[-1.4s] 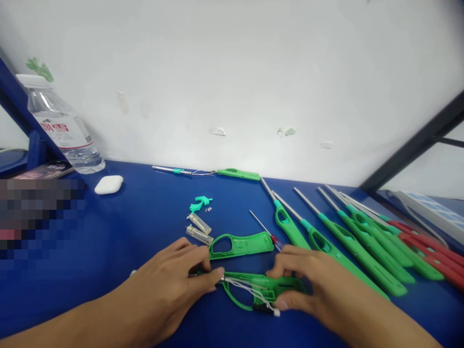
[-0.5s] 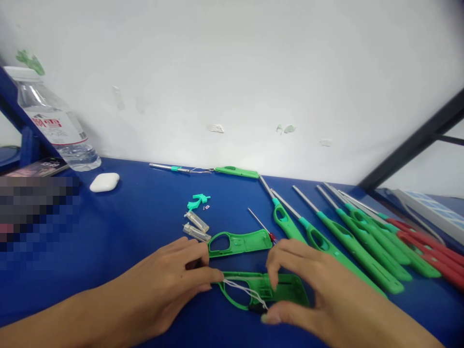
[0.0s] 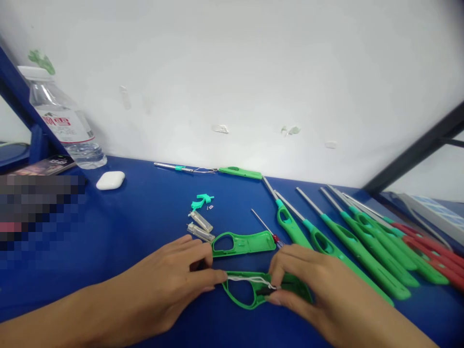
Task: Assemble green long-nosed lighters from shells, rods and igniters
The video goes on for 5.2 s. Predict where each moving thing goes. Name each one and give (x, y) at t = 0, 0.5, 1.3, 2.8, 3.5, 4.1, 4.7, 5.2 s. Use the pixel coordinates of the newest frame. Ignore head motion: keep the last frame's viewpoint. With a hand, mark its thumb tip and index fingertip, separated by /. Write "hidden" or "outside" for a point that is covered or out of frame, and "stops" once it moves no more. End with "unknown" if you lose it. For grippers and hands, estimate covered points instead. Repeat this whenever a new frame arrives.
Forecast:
green lighter shell half: (260, 288) (260, 287) (259, 287) (260, 282) (253, 285) (251, 284) stops
metal rod with wired igniter: (233, 278) (231, 276) (181, 275) (189, 271) (134, 267) stops
teal plastic trigger: (197, 205) (197, 205) (198, 205) (213, 240) (234, 283) (236, 289) stops
left hand: (204, 271)/(231, 284) (209, 280)/(230, 284) (191, 214)/(201, 202) (200, 237)/(205, 242) (217, 270)/(224, 285) (221, 279)/(226, 290) (223, 283)/(224, 299) (222, 283)/(224, 299)
right hand: (272, 294)/(273, 295) (269, 291)/(275, 295) (271, 291)/(274, 298) (269, 287)/(274, 296) (259, 292)/(266, 298) (255, 291)/(262, 300) stops

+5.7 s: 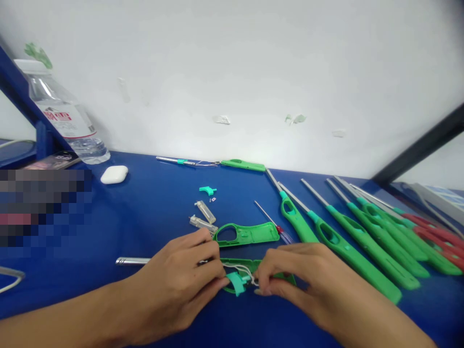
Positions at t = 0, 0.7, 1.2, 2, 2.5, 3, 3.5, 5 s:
teal plastic trigger: (236, 282) (237, 280) (237, 274) stops
left hand: (225, 271)/(224, 289) (227, 268)/(223, 282) (222, 262)/(232, 274) (222, 261)/(231, 266) stops
right hand: (262, 279)/(261, 296) (260, 279)/(259, 291) (260, 279)/(259, 291) (258, 279)/(256, 286) (259, 278)/(254, 285) (258, 279)/(255, 286) (259, 278)/(253, 286) (255, 277)/(258, 282)

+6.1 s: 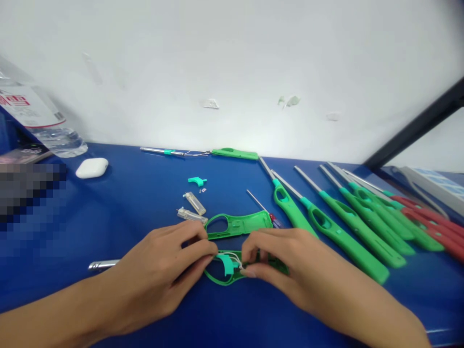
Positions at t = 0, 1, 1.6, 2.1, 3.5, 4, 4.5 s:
teal plastic trigger: (226, 264) (228, 263) (228, 264) (228, 264) (223, 270) stops
left hand: (208, 252)/(220, 258) (209, 252)/(221, 258) (211, 257)/(217, 263) (214, 256)/(216, 264) (204, 255)/(227, 259) (193, 253)/(224, 265) (193, 251)/(226, 263)
right hand: (244, 270)/(247, 272) (246, 268)/(248, 273) (247, 266)/(253, 275) (248, 264)/(256, 282) (240, 267)/(243, 281) stops

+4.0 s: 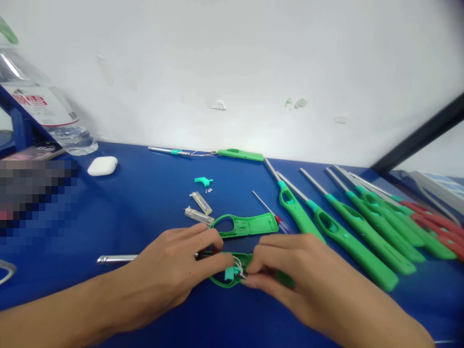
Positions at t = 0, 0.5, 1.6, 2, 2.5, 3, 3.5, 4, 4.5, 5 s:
left hand: (201, 252)/(232, 265) (202, 250)/(234, 262) (200, 252)/(236, 262) (200, 254)/(238, 263) (205, 254)/(238, 262) (211, 253)/(239, 262) (213, 255)/(239, 263) (213, 254)/(239, 263) (209, 252)/(239, 262) (214, 257)/(240, 263)
right hand: (246, 276)/(252, 287) (249, 272)/(252, 284) (252, 270)/(258, 285) (253, 268)/(253, 286) (250, 271)/(254, 284) (248, 270)/(251, 279) stops

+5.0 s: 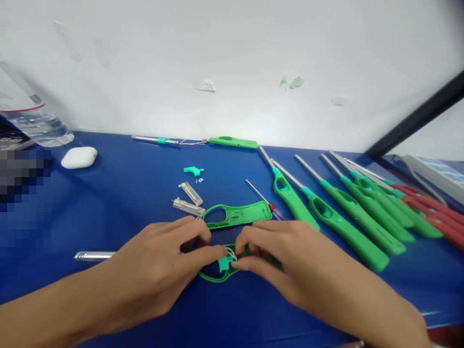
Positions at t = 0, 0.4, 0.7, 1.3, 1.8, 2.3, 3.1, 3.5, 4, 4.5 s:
left hand: (201, 250)/(229, 254) (192, 246)/(228, 253) (194, 244)/(229, 252) (204, 249)/(227, 252) (205, 246)/(227, 249) (201, 243)/(224, 249) (204, 247)/(222, 253) (204, 255)/(219, 259) (205, 255)/(229, 249) (201, 252)/(234, 249)
right hand: (237, 262)/(241, 267) (237, 261)/(241, 265) (237, 261)/(242, 265) (238, 261)/(242, 266) (236, 261)/(241, 263) (236, 262)/(241, 264) (235, 261)/(242, 263) (237, 261)/(242, 263) (236, 262)/(241, 262) (236, 263)/(227, 238)

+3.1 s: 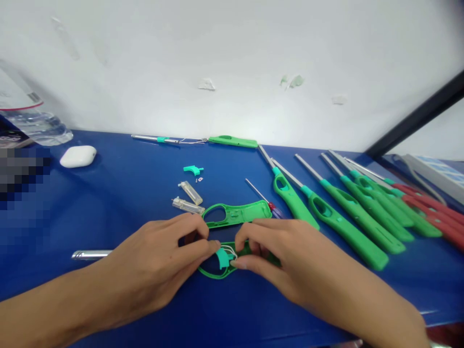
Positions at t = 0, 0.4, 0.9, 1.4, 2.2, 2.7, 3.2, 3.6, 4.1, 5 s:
left hand: (204, 246)/(221, 252) (203, 253)/(218, 258) (204, 254)/(228, 248) (200, 251)/(233, 248) (197, 249)/(236, 250) (197, 251)/(233, 250) (196, 250)/(233, 249) stops
right hand: (235, 260)/(241, 262) (236, 260)/(241, 262) (235, 261)/(240, 261) (235, 262)/(226, 237) (234, 261)/(231, 255) (240, 237)/(238, 201) stops

